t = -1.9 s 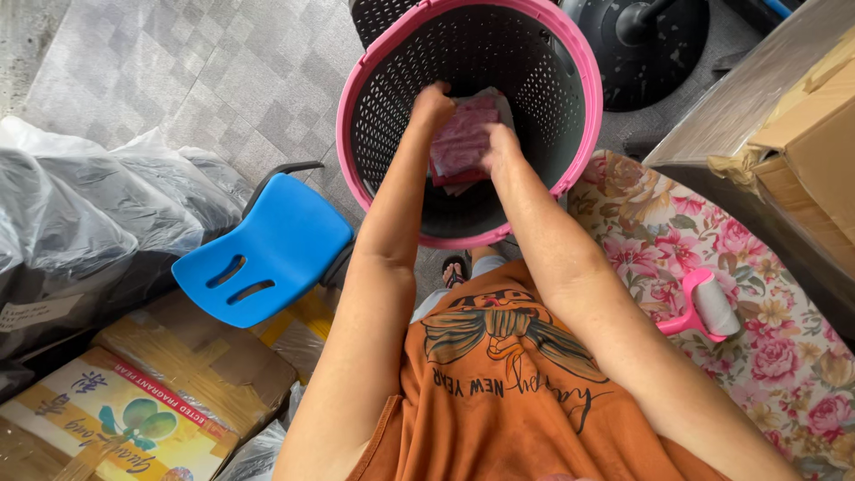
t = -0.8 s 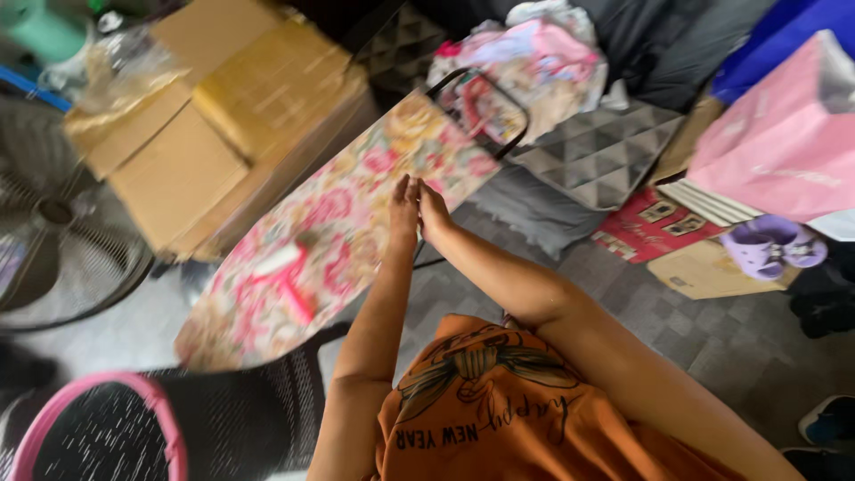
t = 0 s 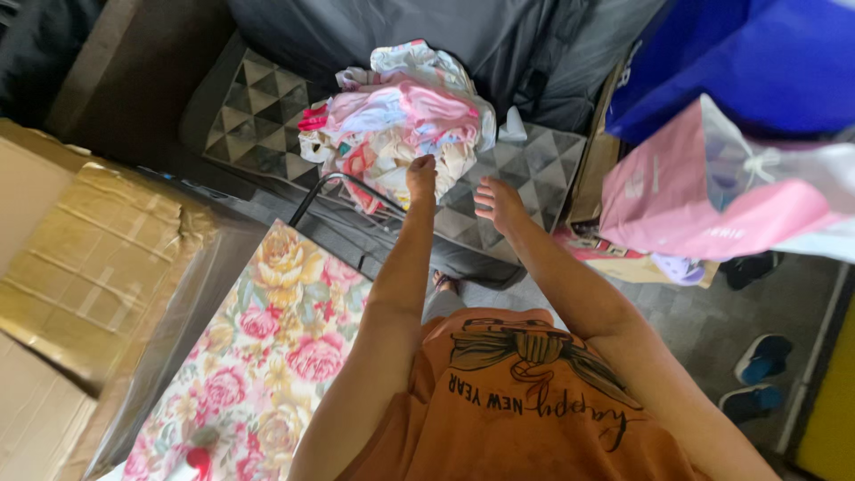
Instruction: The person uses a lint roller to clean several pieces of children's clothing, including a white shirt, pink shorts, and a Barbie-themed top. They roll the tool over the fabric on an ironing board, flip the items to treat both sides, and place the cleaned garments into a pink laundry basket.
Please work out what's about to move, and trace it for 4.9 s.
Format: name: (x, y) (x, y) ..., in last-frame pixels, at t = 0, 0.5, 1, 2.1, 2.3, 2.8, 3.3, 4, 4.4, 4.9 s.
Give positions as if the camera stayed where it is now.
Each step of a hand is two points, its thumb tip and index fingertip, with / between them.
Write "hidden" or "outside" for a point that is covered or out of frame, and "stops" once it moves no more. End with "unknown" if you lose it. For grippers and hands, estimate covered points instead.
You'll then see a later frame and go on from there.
Barbie mermaid top: (401, 110) (393, 128) (356, 174) (277, 358) (277, 354) (283, 355) (270, 380) (258, 364) (263, 380) (282, 386)
left hand: (434, 150)/(434, 147) (434, 114)/(427, 106) (279, 279)/(263, 251) outside outside outside outside outside outside outside
right hand: (488, 177)/(481, 178) (490, 173)/(484, 175) (390, 212)/(383, 188) (271, 386)/(272, 363) (297, 414)/(296, 407) outside outside (313, 475)/(306, 474) outside outside

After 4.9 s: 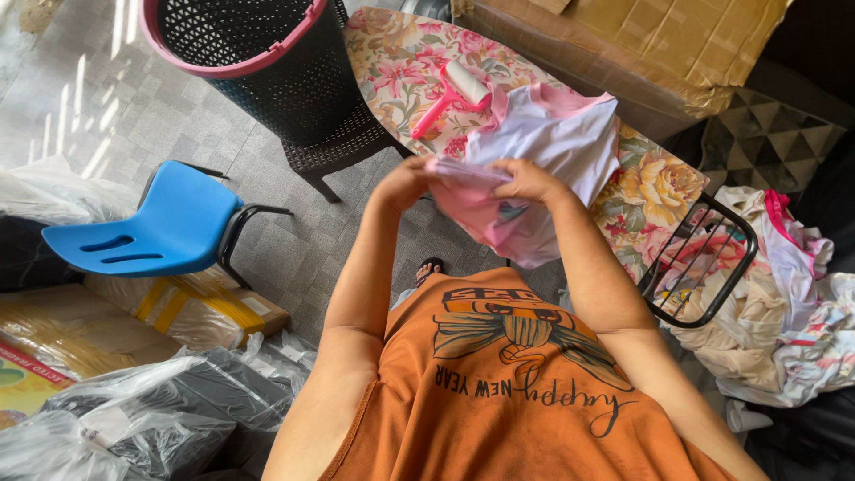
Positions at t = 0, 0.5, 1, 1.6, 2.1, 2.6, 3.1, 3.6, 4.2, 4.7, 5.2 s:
Barbie mermaid top: (528, 167) (439, 187) (397, 221) (408, 206) (398, 203) (398, 215) (403, 206) (400, 197) (367, 210) (357, 218) (356, 232)
left hand: (450, 176)/(456, 166) (381, 182)/(388, 174) (375, 201)/(377, 196) (363, 195)/(370, 189) (359, 192)/(368, 191) (352, 201)/(353, 205) (368, 201)/(373, 209) (349, 210)/(375, 215) (314, 186)/(338, 175) (304, 206)/(325, 195) (274, 223)/(291, 220)
right hand: (493, 194)/(487, 174) (452, 208)/(441, 196) (411, 209)/(397, 206) (400, 167)/(370, 168) (427, 206)/(411, 199) (410, 183)/(393, 190) (407, 172)/(383, 160) (405, 170)/(386, 144) (437, 228)/(439, 220) (387, 211)/(377, 196) (403, 200)/(394, 203)

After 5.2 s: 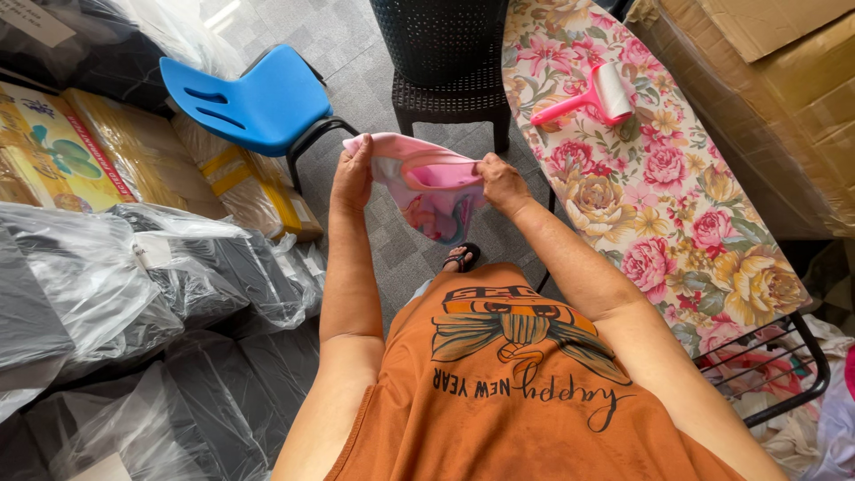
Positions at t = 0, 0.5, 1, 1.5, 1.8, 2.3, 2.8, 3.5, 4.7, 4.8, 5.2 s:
Barbie mermaid top: (427, 184) (460, 187) (621, 196) (613, 197) (599, 186) (606, 210) (609, 215) (634, 214) (603, 210) (601, 211) (545, 222)
pink lint roller: (597, 96) (597, 96) (597, 96) (597, 96) (597, 96) (618, 68) (729, 34) stops
left hand: (363, 136)/(378, 142) (405, 130)/(397, 119) (632, 116)/(635, 80) (565, 139)/(568, 136) (559, 111)/(554, 105) (562, 104)/(564, 85) (584, 110)/(590, 94) (514, 151)/(523, 145) (570, 124)/(565, 120) (571, 147)/(568, 138) (486, 172)/(482, 168)
right hand: (484, 177)/(474, 175) (506, 214)/(506, 200) (718, 226)/(760, 226) (685, 260)/(683, 262) (701, 213)/(713, 211) (632, 144)/(657, 126) (625, 141)/(635, 135) (791, 228)/(807, 224) (682, 255)/(690, 255) (654, 248)/(666, 248) (580, 266)/(583, 256)

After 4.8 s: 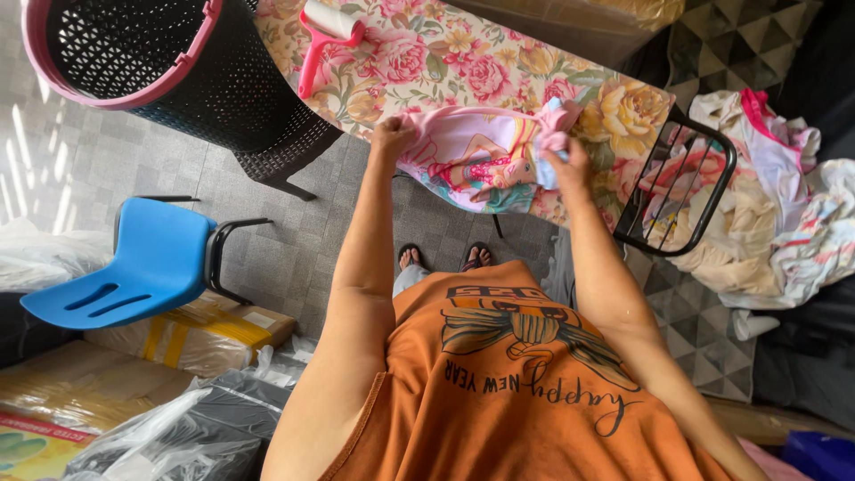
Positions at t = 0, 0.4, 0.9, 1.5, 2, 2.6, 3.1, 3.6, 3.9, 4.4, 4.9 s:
Barbie mermaid top: (481, 158) (449, 199) (471, 201) (532, 158) (521, 136) (519, 138) (533, 125) (536, 121) (534, 122) (539, 122) (547, 122)
left hand: (416, 127)/(409, 120) (374, 199)/(370, 196) (359, 129)/(358, 126) (382, 59)/(384, 50) (442, 8)/outside outside (509, 90)/(501, 54) (482, 117)/(475, 81) (430, 110)/(414, 105) (413, 92)/(406, 93) (498, 129)/(501, 93)
right hand: (544, 154)/(552, 146) (502, 215)/(498, 204) (585, 207)/(589, 195) (683, 194)/(690, 176) (643, 117)/(647, 113) (647, 116)/(658, 119) (581, 121)/(604, 95) (551, 134)/(571, 108) (556, 131)/(576, 106) (553, 138)/(576, 110) (568, 142)/(588, 120)

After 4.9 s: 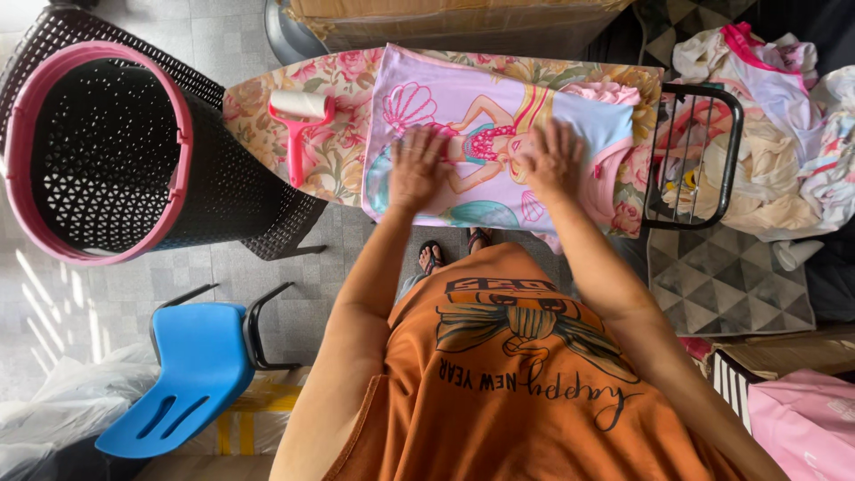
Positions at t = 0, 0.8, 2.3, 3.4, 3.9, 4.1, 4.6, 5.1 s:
Barbie mermaid top: (494, 144) (494, 160) (482, 155) (479, 168) (483, 162) (482, 161) (483, 157) (493, 142)
pink lint roller: (299, 118) (299, 118) (291, 127) (525, 122) (493, 125) (535, 150) (456, 136) (391, 161)
left hand: (449, 166)/(441, 132) (437, 91)/(435, 83) (334, 123)/(294, 104) (488, 127)/(488, 118) (458, 126)/(456, 126) (506, 151)/(505, 140) (425, 140)/(427, 135) (362, 165)/(359, 158)
right hand: (522, 157)/(536, 130) (561, 107)/(568, 101) (564, 116)/(600, 82) (594, 156)/(603, 129) (592, 150)/(600, 123) (596, 148)/(604, 120) (593, 138)/(599, 116) (573, 147)/(581, 122)

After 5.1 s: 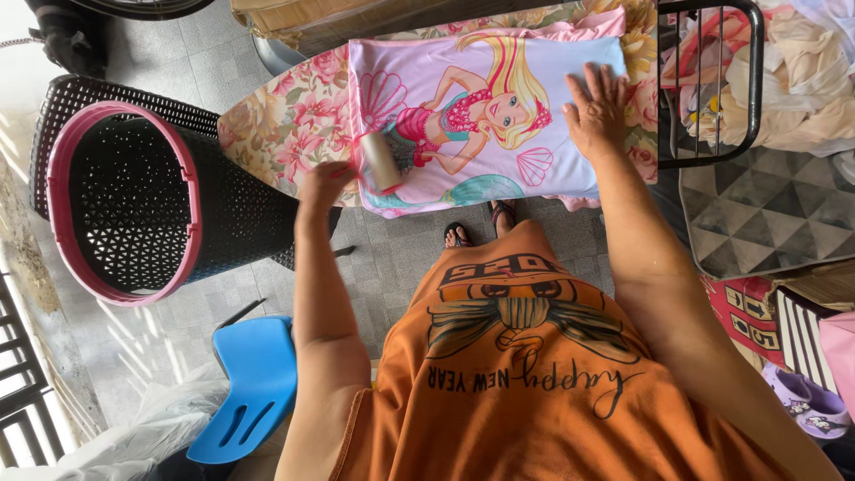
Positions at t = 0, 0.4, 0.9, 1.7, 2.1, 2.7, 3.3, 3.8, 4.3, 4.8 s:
Barbie mermaid top: (481, 120) (483, 119) (489, 105) (461, 117) (470, 104) (458, 94) (471, 84) (462, 92) (463, 87) (452, 91)
pink lint roller: (370, 164) (539, 153) (349, 174) (277, 136) (277, 136) (277, 136) (301, 121) (456, 104) (352, 157) (464, 96)
left hand: (354, 171)/(352, 165) (522, 154)/(518, 146) (338, 178)/(332, 169) (360, 96)/(341, 84) (326, 38)/(316, 38) (401, 105)/(377, 78) (322, 139)/(281, 125) (449, 123)/(443, 106) (347, 165)/(337, 172) (458, 105)/(451, 105)
right hand: (564, 107)/(569, 79) (585, 94)/(579, 81) (565, 110)/(573, 89) (563, 73)/(580, 56) outside (529, 92)/(536, 55) (566, 124)/(566, 95) (564, 106)/(576, 94) (566, 112)/(568, 104) (570, 111)/(570, 103)

